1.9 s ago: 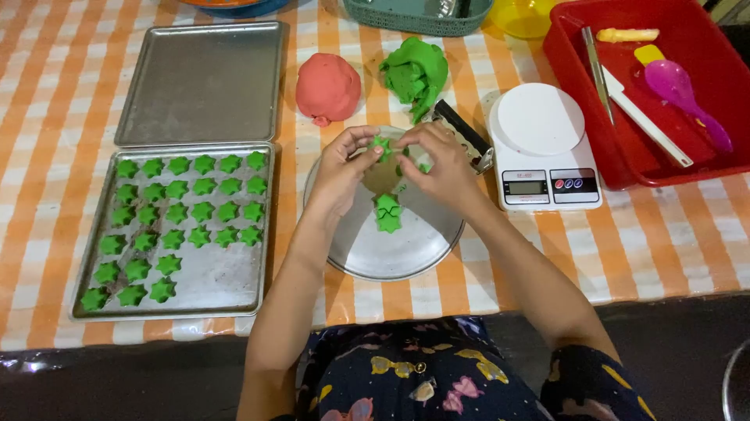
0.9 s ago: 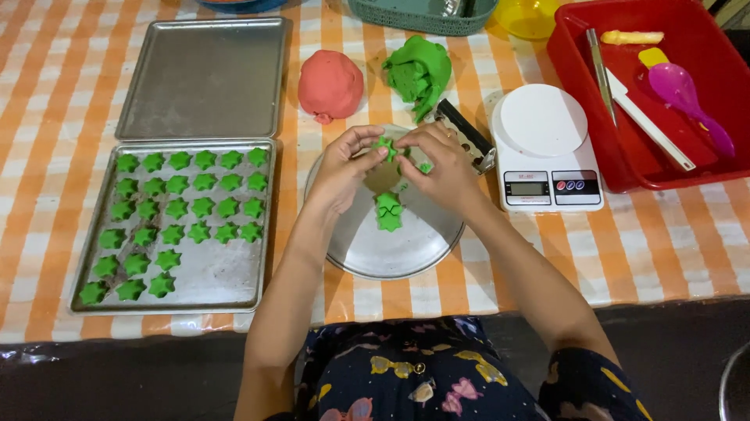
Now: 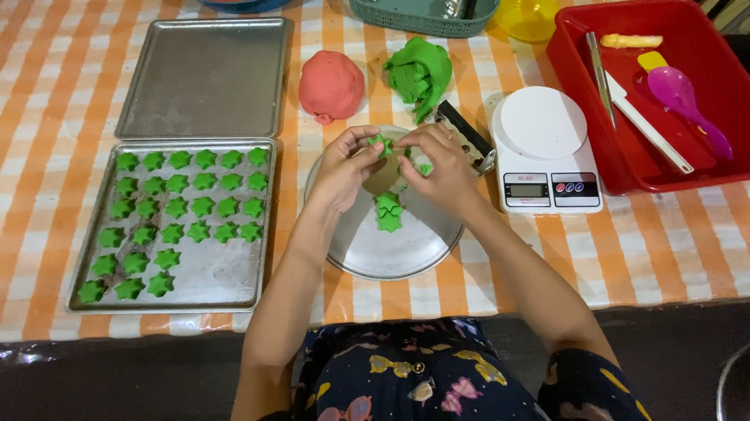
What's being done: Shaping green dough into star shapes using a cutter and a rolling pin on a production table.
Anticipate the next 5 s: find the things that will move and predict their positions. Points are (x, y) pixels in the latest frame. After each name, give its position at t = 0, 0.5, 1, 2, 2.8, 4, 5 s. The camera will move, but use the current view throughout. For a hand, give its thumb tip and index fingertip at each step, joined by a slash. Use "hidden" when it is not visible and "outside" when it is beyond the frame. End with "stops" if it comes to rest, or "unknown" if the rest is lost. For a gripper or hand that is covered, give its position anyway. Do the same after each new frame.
green dough star: (382, 144) (386, 148) (389, 147) (385, 146) (392, 145) (392, 149) (198, 254)
left hand: (382, 144)/(378, 131) (394, 153)/(392, 135) (387, 147)/(381, 136) (389, 150)/(385, 131) (387, 146)/(389, 127) (384, 144)/(386, 129) (197, 253)/(188, 241)
right hand: (400, 154)/(396, 148) (398, 155)/(395, 152) (398, 155)/(396, 148) (398, 156)/(394, 150) (401, 150)/(403, 128) (409, 140)/(402, 129) (396, 162)/(390, 149)

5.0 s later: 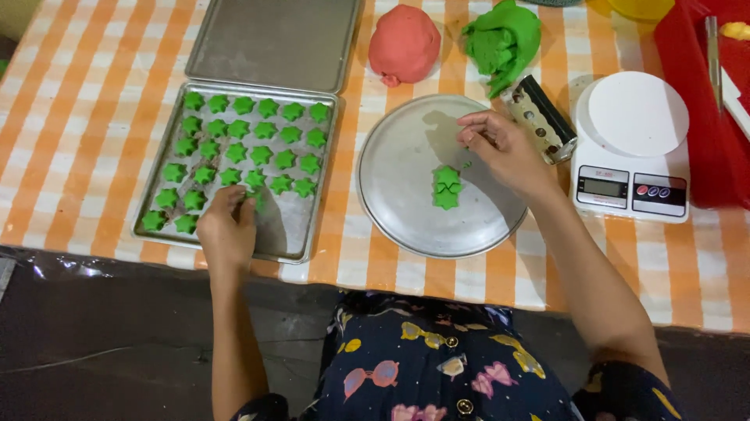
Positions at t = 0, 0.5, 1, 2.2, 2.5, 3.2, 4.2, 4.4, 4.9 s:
green dough star: (446, 179) (446, 179) (446, 179) (452, 174) (454, 173) (436, 145) (435, 127) (434, 130) (446, 138)
green dough star: (445, 199) (445, 199) (445, 199) (445, 199) (445, 199) (449, 169) (450, 177) (458, 194) (458, 194)
left hand: (251, 201)/(243, 187) (255, 226)/(236, 200) (254, 216)/(240, 199) (437, 193)/(455, 175) (453, 176)/(470, 160) (441, 143)/(453, 125) (438, 125)/(437, 106) (433, 122)/(436, 111) (445, 132)/(448, 123)
right hand: (465, 136)/(460, 121) (462, 141)/(453, 129) (466, 142)/(454, 133) (481, 152)/(463, 144) (476, 156)/(457, 153) (460, 165)/(456, 169) (444, 190)/(440, 186) (452, 183)/(442, 177) (459, 141)/(455, 133)

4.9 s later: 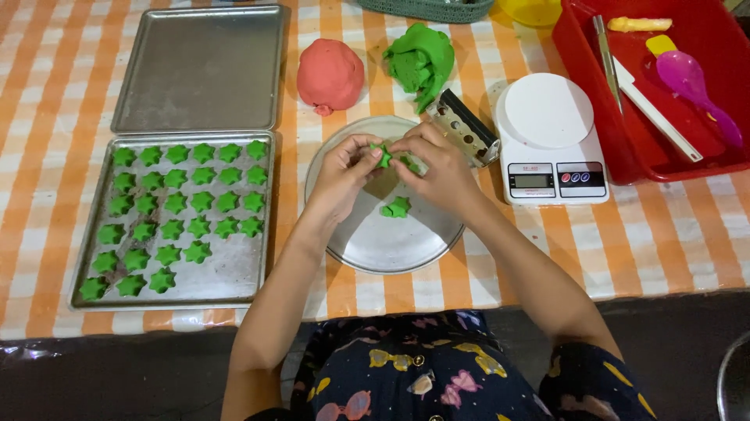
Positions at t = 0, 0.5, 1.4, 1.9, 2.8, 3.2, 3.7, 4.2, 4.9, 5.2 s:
green dough star: (382, 156) (381, 153) (380, 156) (381, 152) (383, 154) (383, 155) (381, 151) (381, 150) (386, 156) (323, 200)
left hand: (380, 149)/(383, 140) (389, 154)/(385, 137) (389, 156)/(388, 141) (386, 156)/(384, 141) (384, 154)/(383, 137) (382, 156)/(383, 141) (386, 155)/(385, 137) (389, 154)/(385, 139) (386, 151)/(388, 140) (324, 205)/(322, 185)
right hand: (393, 156)/(387, 150) (396, 158)/(390, 155) (388, 159)/(387, 152) (388, 163)/(387, 155) (387, 160)/(385, 155) (389, 159)/(386, 151) (390, 158)/(389, 155) (397, 150)/(394, 139) (407, 138)/(401, 129) (407, 138)/(402, 131)

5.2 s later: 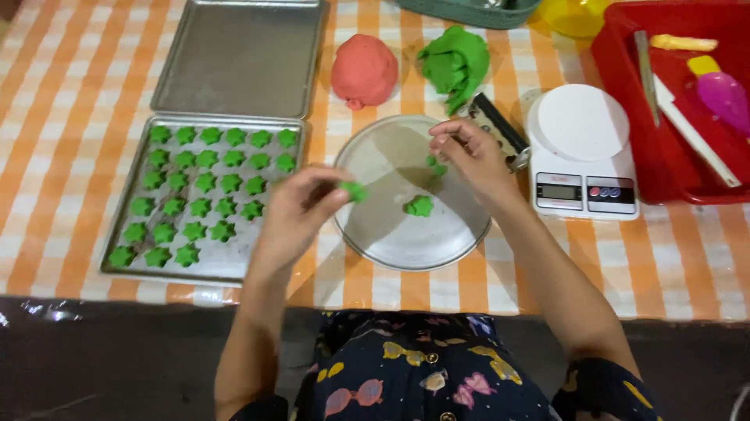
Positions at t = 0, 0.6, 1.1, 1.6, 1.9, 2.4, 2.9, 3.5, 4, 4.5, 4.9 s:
green dough star: (352, 191) (219, 253) (219, 256) stops
green dough star: (421, 206) (421, 206) (421, 206) (421, 206) (421, 206) (421, 206) (427, 207) (417, 172) (414, 157) stops
left hand: (352, 195)/(352, 175) (213, 249)/(215, 239) (211, 252)/(216, 244) (197, 236)/(197, 221) (395, 215)/(405, 201) (416, 217)/(435, 195) (425, 215)/(438, 183) (423, 183)/(420, 141) (406, 154)/(412, 140) (414, 160)/(411, 146) (412, 157)/(409, 146)
right hand: (437, 138)/(432, 131) (431, 146)/(424, 138) (427, 147)/(419, 140) (436, 155)/(426, 151) (449, 149)/(438, 141) (450, 146)/(440, 142) (450, 148)/(441, 145) (422, 170)/(420, 165) (432, 151)/(419, 145) (426, 160)/(420, 146) (420, 159)/(416, 147)

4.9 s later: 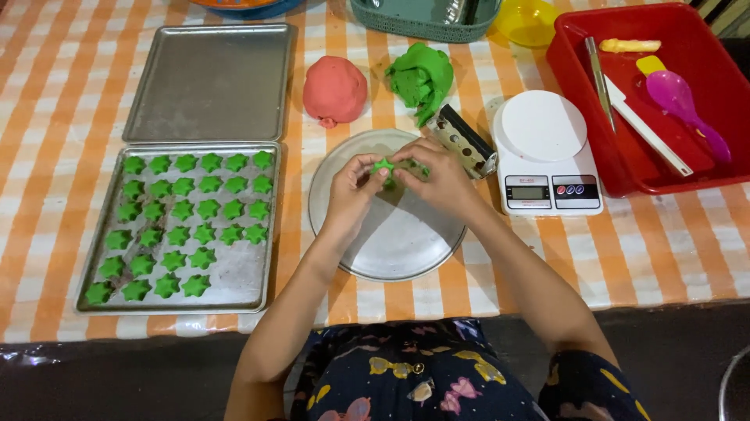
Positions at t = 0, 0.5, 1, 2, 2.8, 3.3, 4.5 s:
right hand: (394, 172)/(389, 160) (395, 175)/(390, 167) (394, 174)/(387, 168) (396, 175)/(390, 170) (396, 175)/(392, 170) (398, 172)/(391, 166) (401, 175)/(397, 174)

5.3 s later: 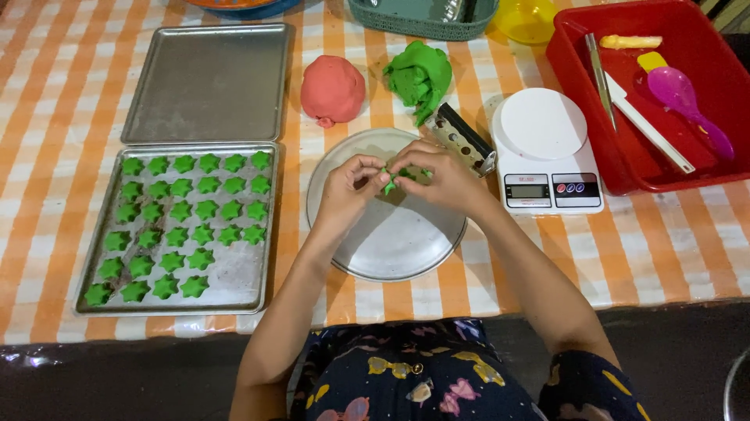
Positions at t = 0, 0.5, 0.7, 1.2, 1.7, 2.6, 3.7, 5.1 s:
green dough star: (389, 181) (393, 168) (393, 169) (396, 160) (390, 156) (385, 160) (391, 161) (385, 169)
left hand: (386, 174)/(384, 165) (381, 169)/(387, 157) (383, 169)/(386, 159) (390, 174)/(379, 153) (388, 169)/(384, 156) (373, 164)/(377, 147) (380, 165)/(381, 157) (395, 179)/(391, 156)
right hand: (394, 181)/(389, 171) (405, 166)/(400, 156) (404, 171)/(398, 157) (407, 164)/(402, 151) (400, 170)/(401, 155) (403, 163)/(396, 151) (403, 163)/(399, 158) (406, 150)/(398, 145)

